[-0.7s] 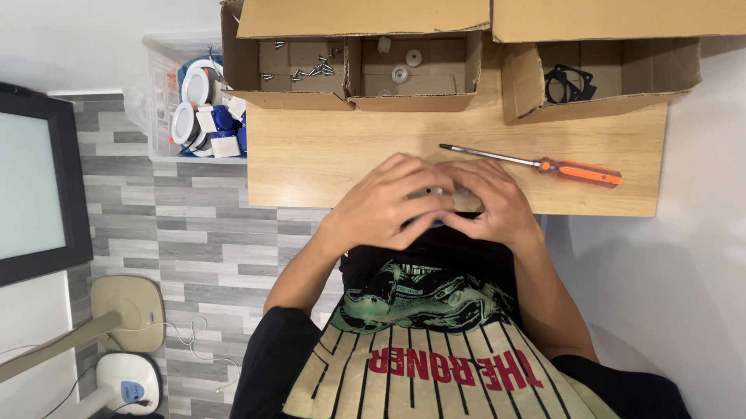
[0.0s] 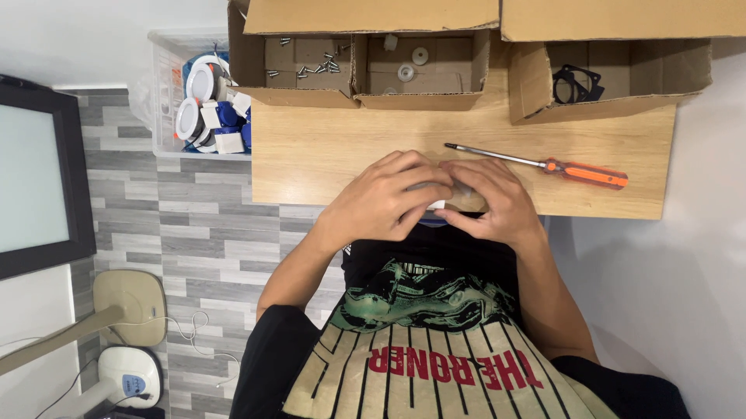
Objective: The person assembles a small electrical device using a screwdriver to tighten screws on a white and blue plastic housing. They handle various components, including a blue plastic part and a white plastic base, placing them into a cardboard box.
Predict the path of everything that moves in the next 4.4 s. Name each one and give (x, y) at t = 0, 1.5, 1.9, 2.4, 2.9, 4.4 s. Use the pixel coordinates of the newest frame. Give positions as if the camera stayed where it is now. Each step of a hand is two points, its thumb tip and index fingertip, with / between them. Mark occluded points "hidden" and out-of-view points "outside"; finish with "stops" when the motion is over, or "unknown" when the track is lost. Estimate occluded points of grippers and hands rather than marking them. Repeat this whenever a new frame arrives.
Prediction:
white and blue plastic housing: (429, 198) (421, 189) (420, 188) (422, 200) (414, 182) (412, 182)
small white plastic cap: hidden (383, 123) (400, 76) (412, 86) stops
orange-handled screwdriver: (551, 166) (551, 166) (551, 166) (551, 166) (551, 165) (546, 215)
left hand: (438, 194)/(446, 198) (368, 125)/(391, 111) (400, 90)/(409, 88) (439, 195)/(449, 200) (408, 199)/(436, 184) (443, 207)/(427, 169)
right hand: (436, 208)/(445, 172) (437, 208)/(442, 171) (434, 210)/(445, 172) (437, 213)/(452, 177) (569, 183)/(591, 160) (614, 223)/(607, 215)

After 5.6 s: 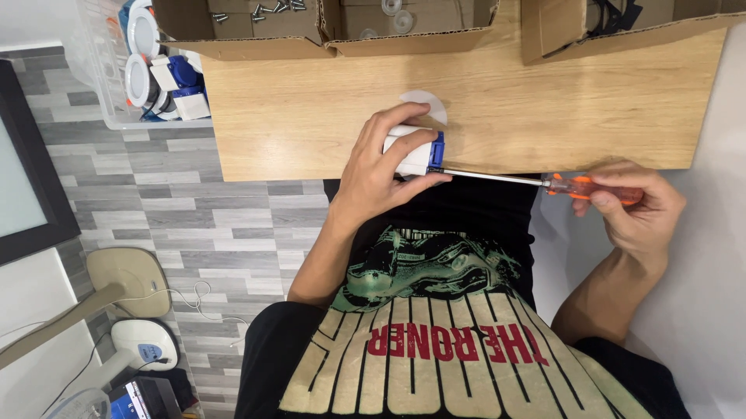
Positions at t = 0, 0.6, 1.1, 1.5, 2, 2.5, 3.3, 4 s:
right hand: (595, 195)/(599, 182) (609, 181)/(586, 181) (590, 206)/(605, 188) (593, 195)/(594, 184) (598, 184)/(593, 176) (595, 190)/(597, 174) (600, 181)/(590, 179) (605, 183)/(595, 177)

